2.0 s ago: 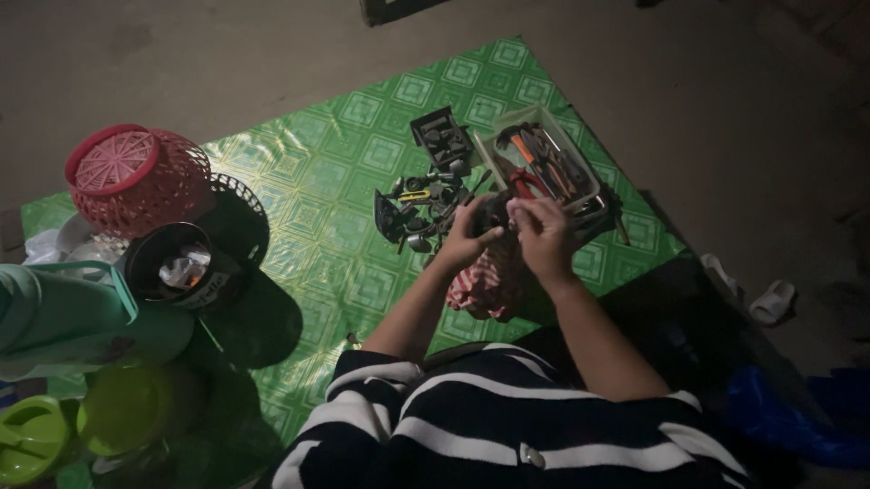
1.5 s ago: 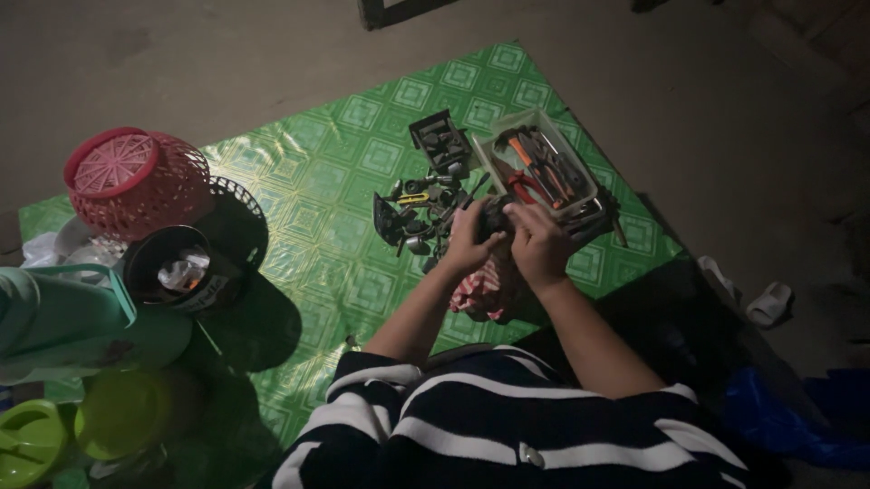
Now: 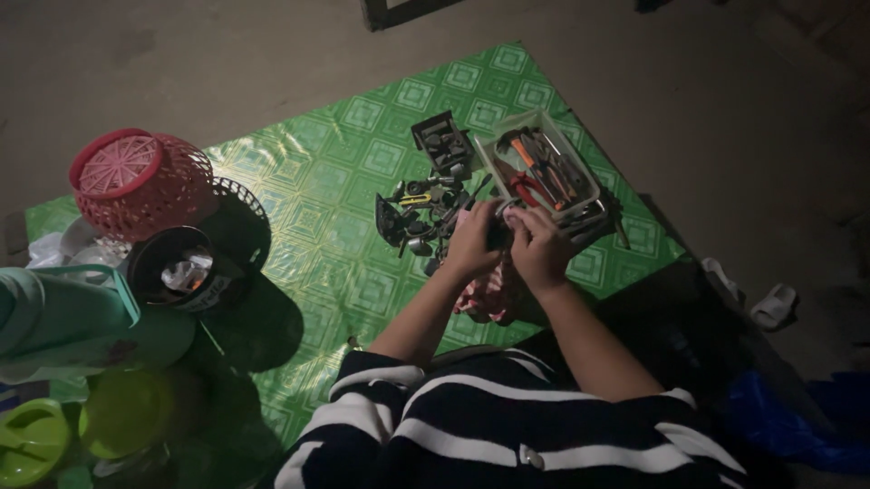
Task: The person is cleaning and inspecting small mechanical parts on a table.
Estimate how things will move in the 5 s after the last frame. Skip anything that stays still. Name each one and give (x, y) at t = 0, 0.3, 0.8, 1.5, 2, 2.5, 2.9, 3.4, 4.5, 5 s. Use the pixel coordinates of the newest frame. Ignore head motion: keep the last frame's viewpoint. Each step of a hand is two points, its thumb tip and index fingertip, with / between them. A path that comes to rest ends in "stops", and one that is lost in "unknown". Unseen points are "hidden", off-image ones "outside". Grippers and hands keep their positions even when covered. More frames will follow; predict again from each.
black mechanical part: (499, 227) (497, 227) (494, 225) (488, 212) (489, 227) (496, 218) (487, 214) (494, 230) (489, 240) (487, 227)
red and white striped cloth: (487, 291) (483, 289) (484, 289) (491, 271) (485, 284) (496, 272) (490, 277) (483, 280) (484, 289) (483, 288)
left hand: (507, 237)/(500, 199) (502, 236)/(497, 198) (503, 237)/(497, 197) (493, 231)/(484, 195) (506, 242)/(497, 202) (497, 234)/(495, 199) (501, 236)/(490, 205) (486, 221)/(504, 206) (481, 216)/(500, 210) (482, 211)/(494, 202)
right hand: (512, 217)/(508, 211) (511, 218)/(507, 212) (510, 219)/(508, 213) (536, 198)/(525, 198) (517, 216)/(505, 207) (548, 201)/(540, 199) (535, 210)/(532, 207) (519, 203)/(518, 193) (512, 226)/(507, 220) (522, 215)/(519, 212)

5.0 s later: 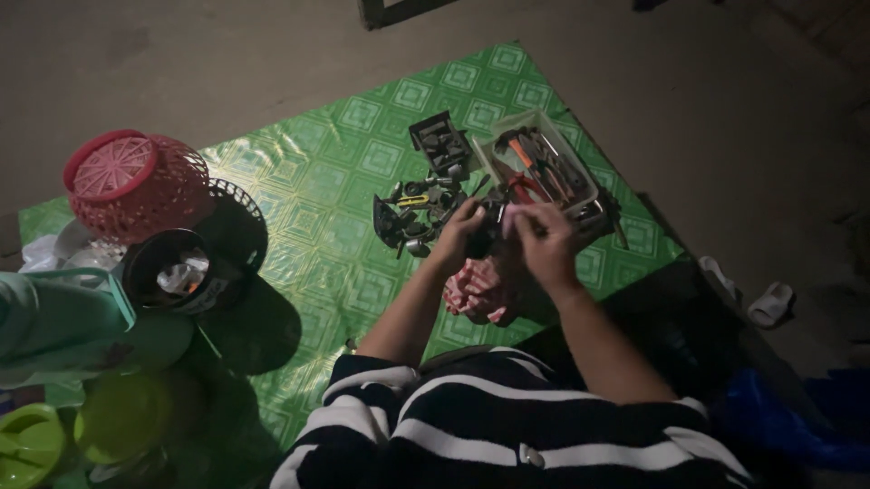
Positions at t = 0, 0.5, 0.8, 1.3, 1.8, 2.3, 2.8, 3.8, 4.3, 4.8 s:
black mechanical part: (487, 224) (489, 215) (492, 212) (488, 215) (488, 222) (489, 229) (460, 224) (421, 261) (419, 250) (455, 216)
thin dark hand tool: (478, 186) (478, 186) (478, 186) (478, 186) (478, 186) (478, 186) (478, 186) (478, 186) (456, 204) (539, 207)
left hand: (482, 208)/(493, 199) (494, 218)/(491, 194) (498, 218)/(494, 192) (492, 219)/(490, 198) (481, 210)/(493, 197) (488, 222)/(493, 204) (466, 211)/(460, 198) (431, 252)/(420, 247) (428, 242)/(419, 238) (454, 204)/(457, 200)
right hand: (522, 212)/(518, 209) (509, 212)/(502, 212) (517, 207)/(507, 206) (509, 222)/(502, 225) (514, 210)/(506, 210) (501, 229)/(502, 222) (512, 234)/(510, 225) (449, 234)/(444, 211) (455, 236)/(461, 226) (520, 228)/(516, 214)

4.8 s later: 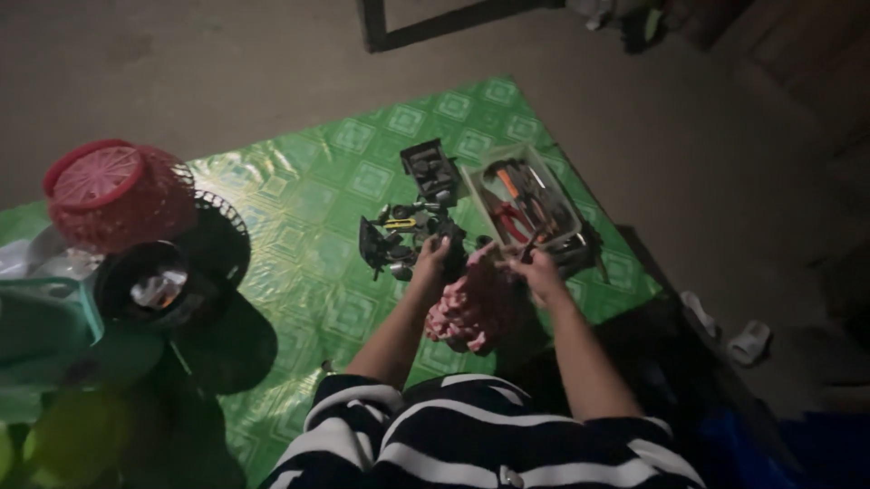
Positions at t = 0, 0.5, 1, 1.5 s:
black mechanical part: (446, 249) (476, 247) (464, 255) (458, 253)
thin dark hand tool: (529, 247) (514, 264) (488, 275) (477, 276)
left hand: (446, 237)/(448, 233) (460, 226)/(486, 233) (453, 235)/(470, 227) (443, 234)/(459, 240)
right hand: (510, 262)/(506, 249) (525, 267)/(524, 270) (497, 276)/(504, 268) (486, 276)/(491, 270)

